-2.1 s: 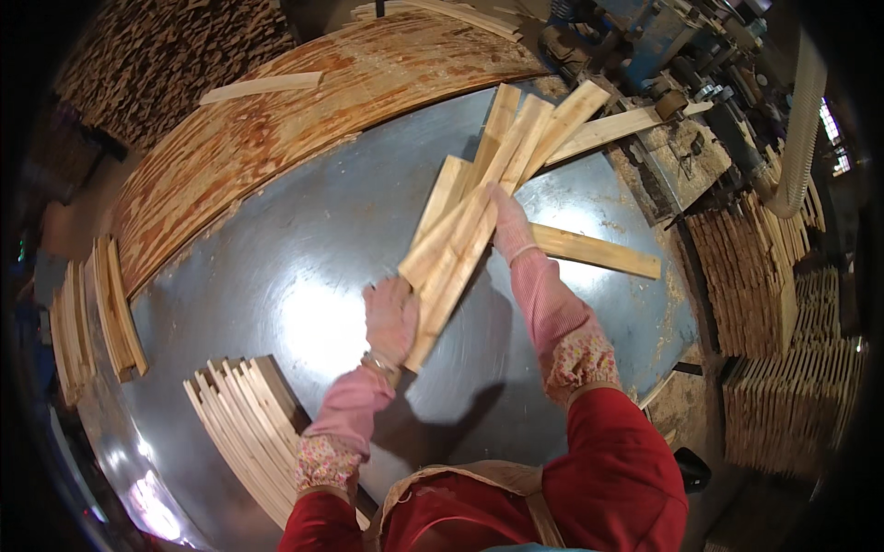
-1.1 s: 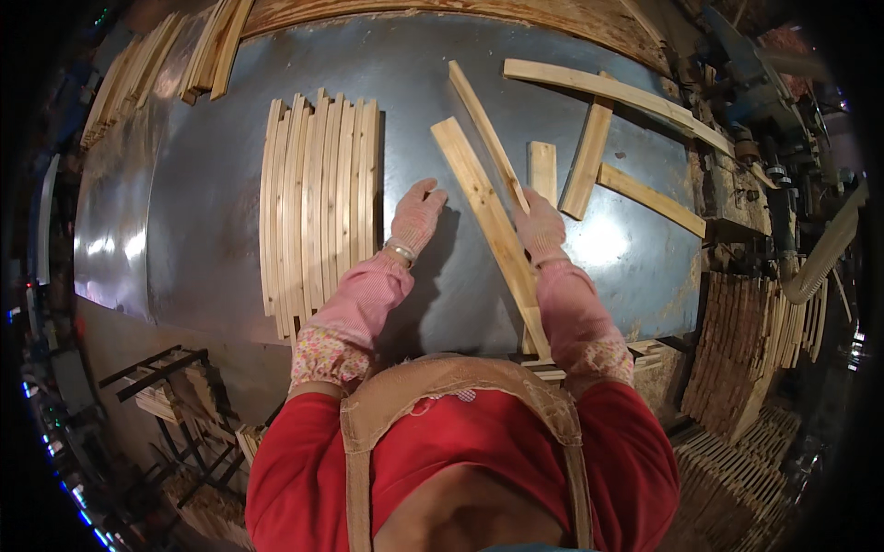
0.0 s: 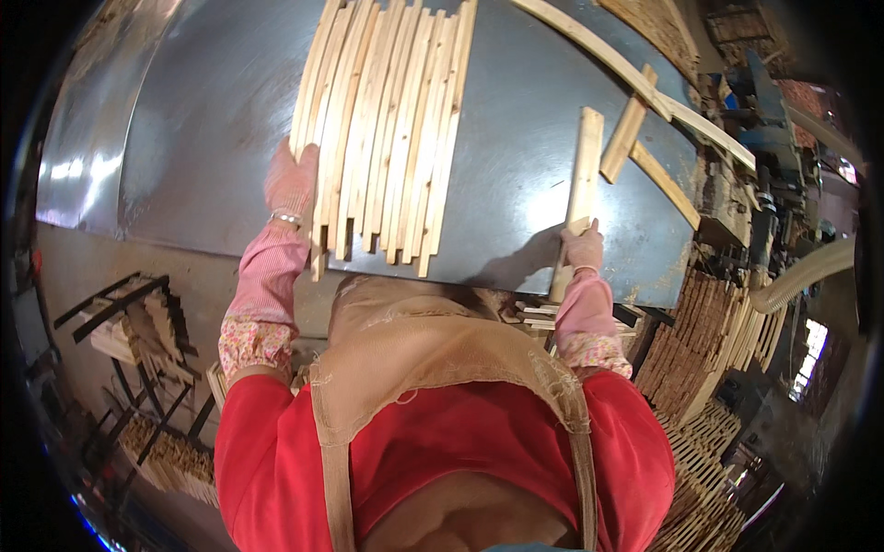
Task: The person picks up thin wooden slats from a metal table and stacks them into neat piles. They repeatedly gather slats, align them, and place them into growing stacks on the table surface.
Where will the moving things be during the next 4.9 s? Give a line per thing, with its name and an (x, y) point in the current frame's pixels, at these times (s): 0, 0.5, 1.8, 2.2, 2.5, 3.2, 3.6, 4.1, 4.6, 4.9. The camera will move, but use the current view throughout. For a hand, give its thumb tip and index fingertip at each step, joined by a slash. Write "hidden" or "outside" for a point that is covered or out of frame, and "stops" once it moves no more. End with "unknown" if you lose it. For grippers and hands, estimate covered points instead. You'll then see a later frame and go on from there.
row of stacked wooden slats: (384, 131) (384, 131) (384, 131) (384, 131) (384, 131) (384, 131) (384, 131) (384, 131) (384, 131) (402, 130)
pale wooden slat: (579, 200) (453, 127) (455, 123) hidden hidden hidden hidden hidden hidden hidden
tan wooden slat: (628, 124) (628, 124) (471, 128) (447, 137) (447, 137) hidden hidden hidden hidden hidden
pair of curved wooden slats: (594, 46) (594, 46) (594, 46) (638, 63) (616, 60) (504, 127) (494, 116) (490, 116) (490, 116) hidden
pale wooden slat: hidden hidden (712, 120) (712, 120) (712, 120) (712, 120) (712, 120) (593, 62) (524, 123) (499, 106)
left hand: (312, 148)/(294, 142) (321, 160)/(291, 141) (315, 164)/(291, 148) (308, 173)/(282, 153) (306, 178)/(279, 158) (320, 163)/(290, 144) (318, 166)/(287, 144) (310, 153)/(279, 138) (311, 83)/(301, 84) (319, 74)/(307, 74)
right hand: (558, 227)/(589, 218) (466, 130)/(474, 130) (480, 163)/(485, 151) (587, 78)/(592, 53) (579, 69)/(583, 48) (517, 70)/(516, 85) (495, 62)/(484, 89) (566, 75)/(588, 66) (517, 197)/(523, 182) (492, 113)/(505, 103)

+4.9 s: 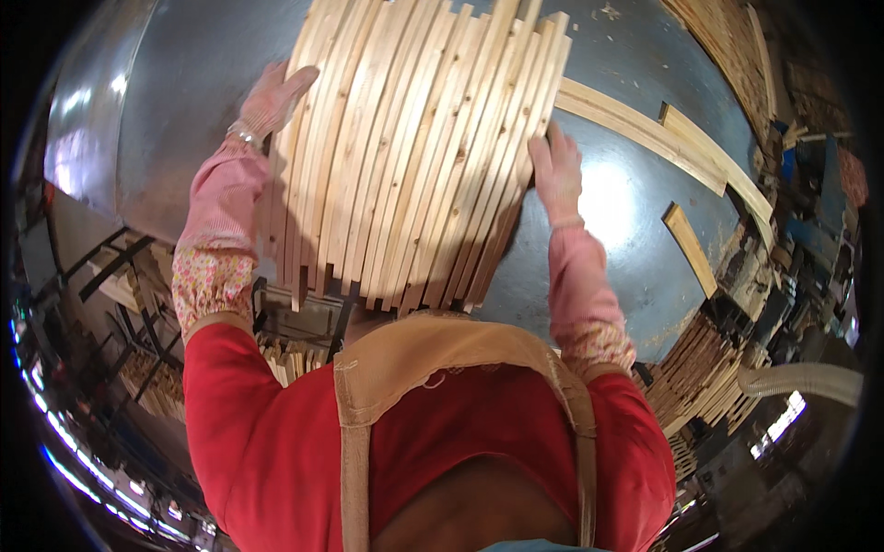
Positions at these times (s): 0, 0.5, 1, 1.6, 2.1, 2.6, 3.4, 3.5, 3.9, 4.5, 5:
row of stacked wooden slats: (407, 152) (397, 175) (227, 165) (324, 277) (331, 248) (194, 195) (159, 172) (159, 172) (159, 172) (183, 139) (202, 164)
pale curved wooden slat: (718, 163) (718, 163) (718, 163) (718, 163) (718, 163) (718, 163) (718, 163) (718, 163) (718, 163) (718, 163) outside
left hand: (316, 70)/(309, 60) (317, 109)/(300, 82) (87, 105)/(100, 38) (212, 211)/(199, 159) (279, 239)/(263, 202) (190, 185)/(187, 153) (244, 236)/(227, 203) (274, 249)/(252, 211) (281, 243)/(274, 210) (264, 232)/(238, 182) (275, 223)/(256, 189)
right hand: (521, 149)/(541, 132) (519, 144)/(528, 124) (697, 168)/(709, 96) (460, 229)/(490, 178) (483, 237)/(488, 205) (288, 184)/(324, 159) (278, 200)/(295, 181) (283, 210)/(319, 188) (298, 184)/(362, 139) (267, 193)/(279, 148) outside

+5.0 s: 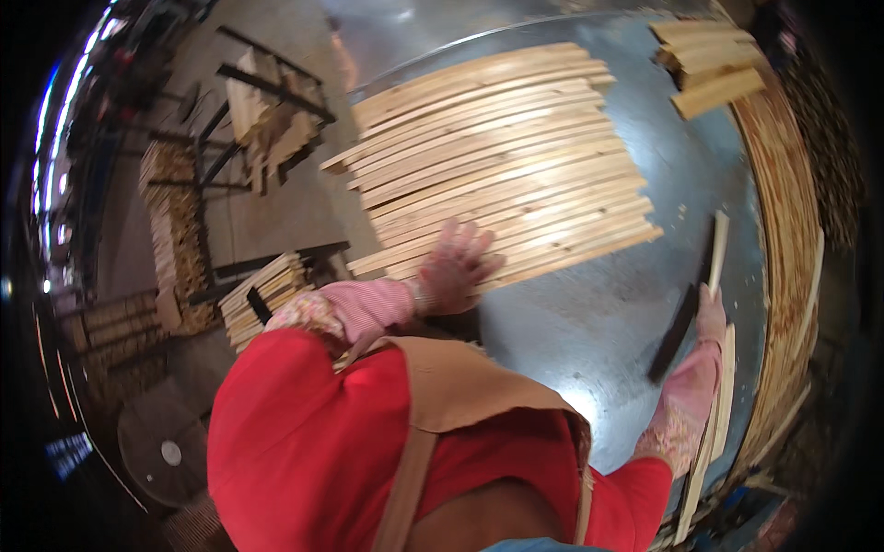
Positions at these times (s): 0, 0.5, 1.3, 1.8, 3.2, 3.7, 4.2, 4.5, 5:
pale wooden slat: (677, 440) (677, 440) (664, 430) (607, 366) (542, 299) hidden hidden hidden hidden
pale curved wooden slat: (714, 276) (583, 283) (539, 285) (539, 285) hidden hidden hidden hidden hidden
tan wooden slat: hidden hidden (703, 394) (699, 385) (544, 367) (525, 343) (525, 343) hidden hidden
tan wooden slat: hidden hidden (693, 470) (689, 474) (611, 482) (621, 469) (609, 451) (586, 378) (550, 299)
golden wooden slat: hidden hidden hidden hidden hidden (606, 446) (618, 406) (565, 309) (552, 285)
left hand: (482, 296)/(493, 255) (501, 314)/(515, 266) (566, 403)/(580, 366) (577, 381)/(573, 368) (457, 331)/(467, 296) (485, 345)/(498, 315) (580, 447)/(578, 427) (498, 365)/(505, 342) (455, 342)/(470, 309)
right hand: (702, 287)/(708, 285) (574, 276)/(589, 269) (660, 409)/(671, 398) (683, 414)/(713, 400) (481, 364)/(486, 357) (588, 445)/(617, 458) (599, 449)/(602, 432) (566, 379)/(570, 374) (655, 365)/(682, 350)

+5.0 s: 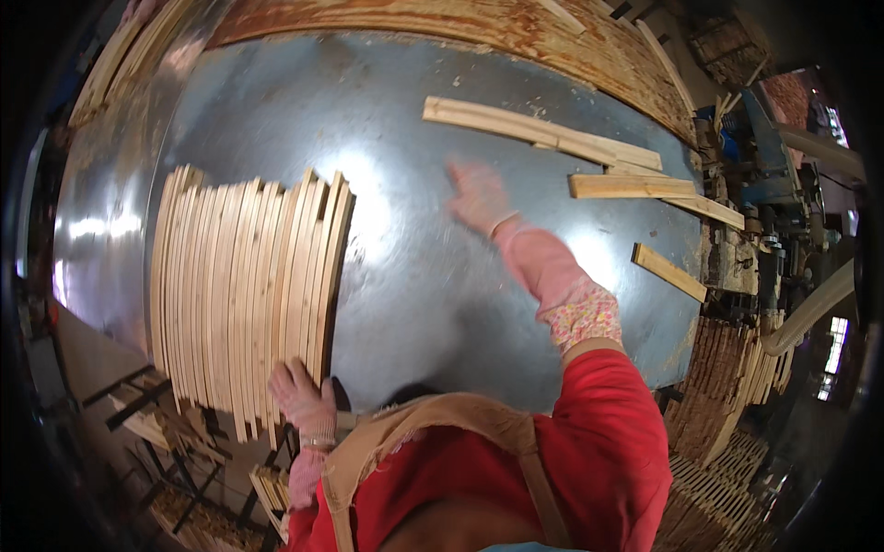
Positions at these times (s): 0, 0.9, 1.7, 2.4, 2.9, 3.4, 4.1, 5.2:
pale curved wooden slat: (532, 130) (423, 222) hidden hidden hidden hidden hidden hidden
pale wooden slat: (601, 152) (604, 169) (509, 298) (335, 317) hidden hidden hidden hidden
golden wooden slat: (633, 186) (609, 214) (534, 300) (534, 300) (534, 300) (522, 295) (465, 266) (354, 275)
knotty wooden slat: hidden hidden (652, 219) (652, 219) (622, 193) (488, 286) (345, 313) hidden
pale wooden slat: hidden hidden (542, 139) (542, 139) (542, 139) (542, 139) (542, 139) (366, 264)
left hand: (324, 384)/(293, 358) (436, 248)/(436, 251) (457, 325)/(446, 321) (419, 333)/(398, 303) (486, 341)/(473, 316) (494, 288)/(484, 279) (452, 332)/(438, 312) (354, 367)/(324, 341)
right hand: (454, 198)/(451, 161) (555, 171)/(569, 163) (513, 324)/(520, 302) (577, 304)/(576, 293) (583, 202)/(587, 205) (500, 327)/(523, 295) (482, 282)/(471, 255) (410, 296)/(402, 261)

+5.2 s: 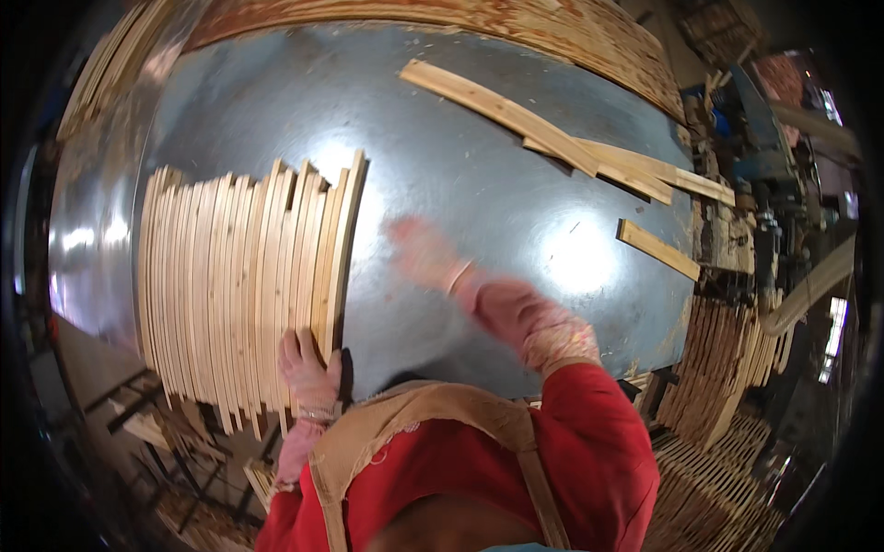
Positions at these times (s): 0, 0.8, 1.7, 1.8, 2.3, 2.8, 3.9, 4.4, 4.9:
tan wooden slat: (601, 166) (578, 186) (468, 224) (451, 229) (340, 249) (352, 269) hidden hidden hidden
curved wooden slat: (649, 166) (649, 166) (583, 139) (575, 139) (588, 137) (477, 229) (365, 274) hidden hidden
tan wooden slat: hidden hidden hidden hidden hidden (583, 230) (574, 238) (493, 235) (498, 197)
curved wooden slat: hidden hidden hidden hidden hidden (695, 227) (695, 227) (660, 167) (568, 240)
left hand: (334, 355)/(303, 329) (432, 264)/(430, 255) (460, 263)/(459, 253) (438, 257)/(436, 253) (333, 315)/(316, 284) (467, 280)/(469, 270) (429, 329)/(413, 291) (434, 334)/(416, 302) (472, 299)/(445, 261)
right hand: (385, 281)/(376, 246) (542, 197)/(538, 159) (502, 154)/(504, 120) (533, 156)/(533, 122) (578, 159)/(582, 124) (474, 152)/(456, 162) (526, 236)/(519, 217) (566, 167)/(560, 137) (547, 210)/(544, 203)

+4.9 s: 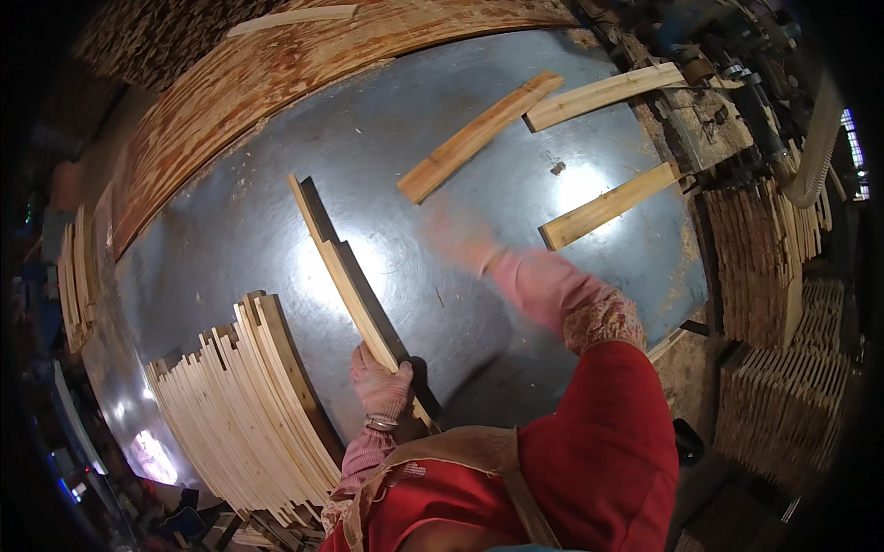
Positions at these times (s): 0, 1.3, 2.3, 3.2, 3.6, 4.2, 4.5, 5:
yellowish wooden slat: (608, 206) (618, 208) (427, 337) (348, 355) hidden hidden hidden hidden
tan wooden slat: (345, 283) (452, 88) (328, 398) hidden hidden hidden hidden hidden
curved wooden slat: (376, 331) (475, 118) (341, 507) hidden hidden hidden hidden hidden
reddish wooden slat: (479, 135) (470, 106) (349, 360) (316, 356) (316, 356) hidden hidden hidden
pale curved wooden slat: (604, 95) (604, 95) (604, 95) (383, 173) (389, 263) (340, 352) (345, 342) hidden
pale curved wooden slat: hidden hidden (228, 473) (228, 473) (228, 473) (228, 473) (363, 184) (310, 422)
left hand: (405, 365)/(363, 343) (376, 175)/(368, 134) (369, 434)/(352, 407) (386, 451)/(343, 428) (377, 452)/(336, 430) (385, 448)/(356, 435) (386, 436)/(349, 421) (397, 434)/(349, 421)
right hand: (434, 242)/(434, 230) (579, 228)/(564, 201) (413, 374)/(422, 337) (356, 203)/(402, 163) (372, 291)/(386, 263) (374, 375)/(368, 344) (455, 170)/(461, 127) (379, 369)/(377, 353)

